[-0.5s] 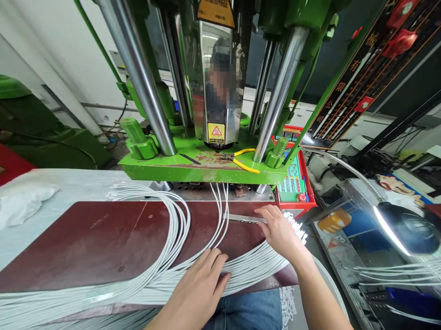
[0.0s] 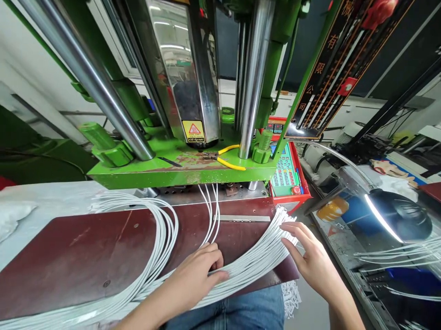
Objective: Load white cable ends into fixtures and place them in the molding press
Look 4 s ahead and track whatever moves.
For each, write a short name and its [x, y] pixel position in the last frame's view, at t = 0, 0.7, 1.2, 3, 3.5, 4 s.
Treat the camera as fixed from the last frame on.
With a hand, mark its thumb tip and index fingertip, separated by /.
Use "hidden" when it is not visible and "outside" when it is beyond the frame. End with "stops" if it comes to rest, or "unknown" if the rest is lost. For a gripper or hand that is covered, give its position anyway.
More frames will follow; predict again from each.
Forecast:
bunch of four white cables: hidden [236, 241] [241, 260] [270, 306] [288, 281] [272, 265]
left hand: [226, 270]/[218, 274] [218, 260]/[211, 267] [197, 289]/[195, 298] unknown
right hand: [286, 239]/[280, 231] [255, 249]/[250, 227] [249, 235]/[246, 228] [248, 269]/[260, 269] [281, 234]/[253, 244] [266, 225]/[244, 236]

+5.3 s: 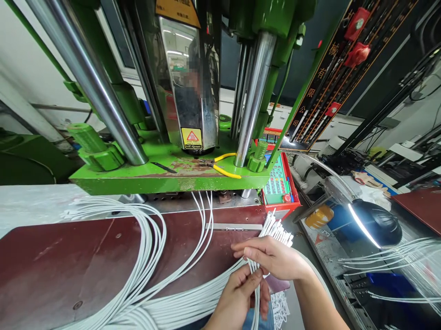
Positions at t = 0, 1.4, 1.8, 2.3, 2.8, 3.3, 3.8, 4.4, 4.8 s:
flat metal fixture bar: [237, 226] [249, 240] [250, 239] [248, 240] [245, 242] [252, 238] [251, 243] [254, 238] [252, 239]
bunch of four white cables: [256, 282] [244, 275] [245, 276] [239, 277] [239, 279] [244, 282] [247, 284] [253, 279] [252, 280]
left hand: [263, 268]/[267, 277] [261, 277]/[257, 293] [254, 266]/[253, 280] [256, 273]/[250, 291] [255, 267]/[252, 286] [251, 267]/[246, 284] [250, 270]/[241, 288] [246, 268]/[240, 284] [242, 270]/[236, 285]
right hand: [246, 245]/[233, 244] [255, 242]/[242, 234] [256, 243]/[244, 233] [254, 244]/[243, 236] [251, 245]/[241, 235] [257, 242]/[245, 235] [258, 247]/[245, 237] [262, 241]/[251, 233] [261, 243]/[249, 235]

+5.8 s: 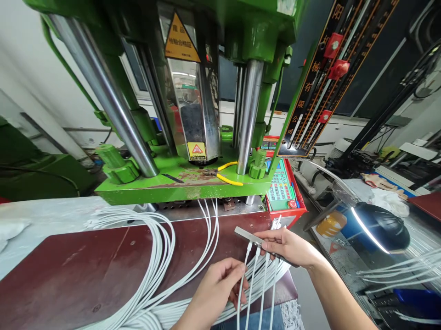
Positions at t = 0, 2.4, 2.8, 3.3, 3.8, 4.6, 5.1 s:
flat metal fixture bar: [255, 239] [230, 234] stops
flat metal fixture bar: hidden [210, 204] [240, 248] [232, 249] [234, 253] [258, 266] [269, 246]
bunch of four white cables: [213, 231] [218, 239] [242, 294] [242, 296] [241, 302] [256, 309] [271, 300]
bunch of four white cables: [258, 280] [235, 262] stops
white plastic molding runner: hidden [211, 208] [238, 256] [238, 257] [241, 262] [340, 324] hidden
left hand: [245, 262]/[243, 275] [227, 242]/[233, 249] [215, 236]/[217, 254] [222, 235]/[223, 254] [227, 238]/[227, 259] [236, 245]/[235, 269] [273, 272]/[276, 277]
right hand: [261, 246]/[251, 237] [234, 182]/[231, 193] [268, 223]/[258, 237] [263, 265]/[247, 244] [253, 276]/[242, 240] [325, 282]/[321, 280] [267, 250]/[266, 256]

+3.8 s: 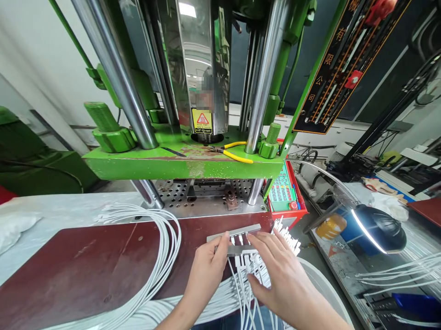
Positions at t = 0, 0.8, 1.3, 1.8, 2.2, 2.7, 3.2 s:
flat metal fixture bar: [240, 249] [262, 262] [273, 243] [262, 215] [219, 217] stops
bunch of four white cables: [248, 293] [261, 301] [274, 292] [152, 264] [144, 215] hidden hidden
white plastic molding runner: [246, 258] [339, 319] hidden hidden hidden hidden hidden
left hand: [232, 235]/[232, 256] [241, 242]/[240, 265] [277, 267]/[279, 273] [162, 249]/[190, 253] [125, 216]/[107, 240] [241, 291]/[231, 313] [255, 309]/[248, 324]
right hand: [257, 271]/[247, 238] [325, 280]/[321, 278] [271, 247]/[269, 253] [261, 220]/[262, 218] [225, 222]/[226, 219] [234, 229]/[231, 226] [238, 226]/[235, 226]

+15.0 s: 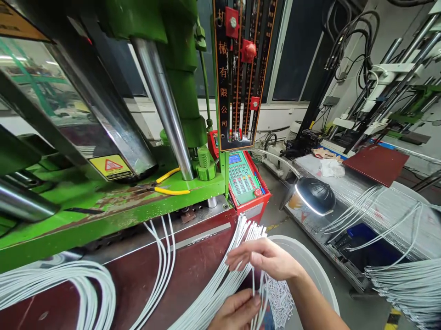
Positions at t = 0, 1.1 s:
bunch of four white cables: [259, 291] [246, 282]
left hand: [259, 294]/[267, 311] [247, 269]/[253, 279]
right hand: [252, 254]/[229, 253] [235, 245]/[230, 237]

